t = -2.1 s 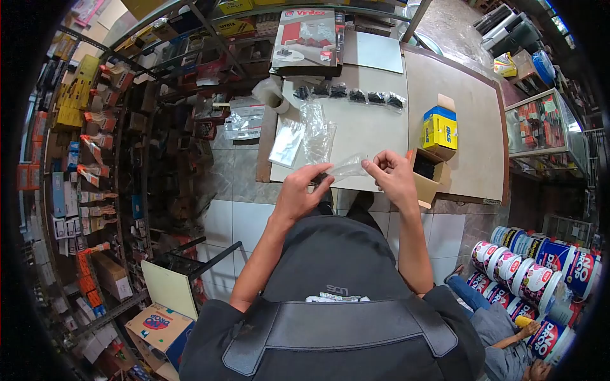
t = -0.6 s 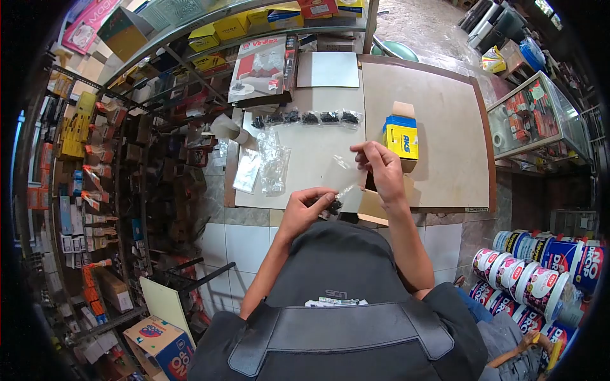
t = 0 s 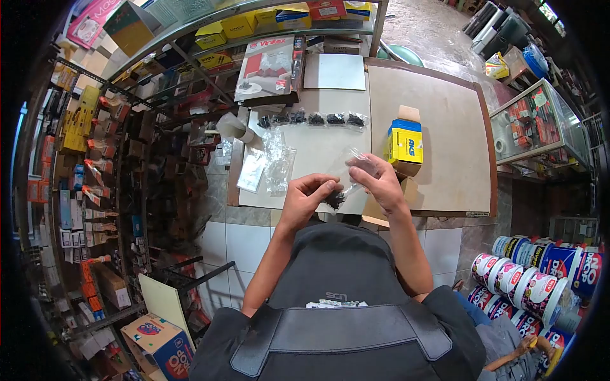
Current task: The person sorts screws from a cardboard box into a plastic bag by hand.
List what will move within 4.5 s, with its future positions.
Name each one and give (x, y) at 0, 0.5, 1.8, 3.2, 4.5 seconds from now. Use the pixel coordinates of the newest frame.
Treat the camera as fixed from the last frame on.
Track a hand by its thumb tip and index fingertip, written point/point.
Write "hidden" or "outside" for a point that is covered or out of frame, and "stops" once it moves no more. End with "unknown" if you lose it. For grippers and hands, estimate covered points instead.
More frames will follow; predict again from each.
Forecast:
clear plastic bag of black screws: (341, 190) (320, 196) (316, 186) (312, 196) (310, 191)
left hand: (332, 183)/(338, 180) (311, 186)/(317, 180) (317, 183)/(317, 173) (310, 187)/(310, 178) (308, 176)/(310, 172)
right hand: (353, 168)/(348, 165) (338, 177)/(335, 171) (335, 170)/(330, 165) (322, 184)/(325, 170) (322, 174)/(320, 168)

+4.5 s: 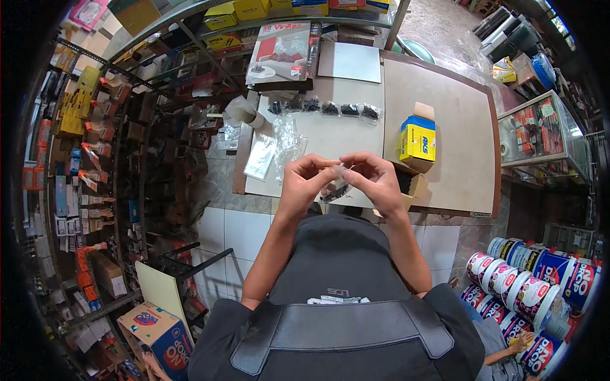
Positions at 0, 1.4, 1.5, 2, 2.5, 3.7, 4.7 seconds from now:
clear plastic bag of black screws: (335, 185) (346, 174) (347, 174) (345, 169) (343, 172) (353, 154) (380, 119)
left hand: (335, 169)/(336, 165) (333, 178)/(341, 170) (334, 183)/(341, 175) (329, 178)/(336, 167) (331, 173)/(336, 163) (348, 161)/(346, 151) (379, 115)/(378, 112)
right hand: (350, 168)/(347, 161) (352, 166)/(341, 157) (354, 165)/(343, 156) (356, 174)/(347, 148) (348, 170)/(353, 157) (362, 157)/(358, 144) (387, 117)/(389, 115)

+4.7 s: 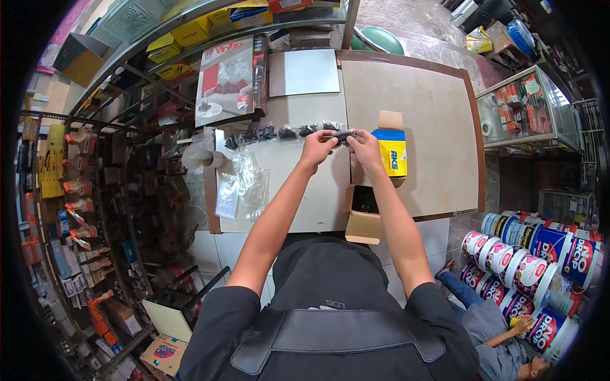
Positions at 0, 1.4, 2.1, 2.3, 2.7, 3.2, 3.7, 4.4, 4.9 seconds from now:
clear plastic bag of black screws: (341, 137) (352, 129) stops
empty clear plastic bag: (251, 183) (251, 183) (251, 183) (251, 183) (251, 183) (239, 174) (248, 183) (324, 160) (361, 160)
left hand: (338, 138)/(336, 134) (327, 152)/(334, 129) (298, 205)/(293, 189) (272, 224)/(263, 213) (239, 214)/(236, 207) (236, 190)/(234, 188) (244, 192)/(241, 189) (325, 167)/(319, 161) (375, 168)/(358, 158)
right hand: (348, 138)/(351, 132) (349, 150)/(348, 133) (336, 167)/(330, 161) (307, 181)/(301, 176) (263, 195)/(260, 190) (250, 187)/(257, 177) (258, 199)/(261, 189) (350, 213)/(362, 196) (375, 213)/(383, 191)

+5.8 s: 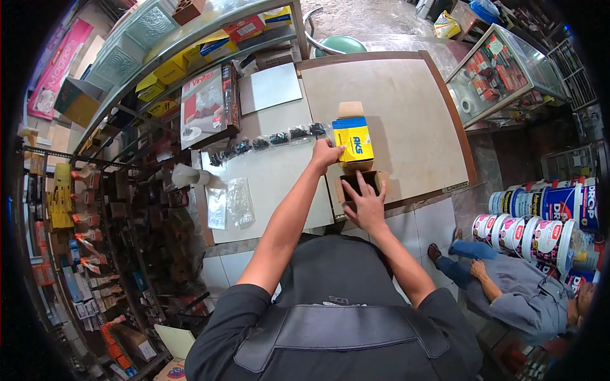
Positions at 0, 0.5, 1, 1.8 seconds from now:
empty clear plastic bag: (329, 136) (317, 141) (313, 160) (313, 161)
open brown cardboard box of black screws: (358, 189) (383, 175) (376, 162) (379, 166)
yellow and blue AKS box: (353, 142) (344, 149) (337, 164) (337, 169)
left hand: (344, 147)/(341, 146) (335, 155)/(336, 154) (328, 173)/(331, 169) (328, 170)/(317, 169)
right hand: (347, 207)/(345, 181) (384, 198)/(376, 188) (385, 184)/(374, 172) (352, 173)/(356, 159)

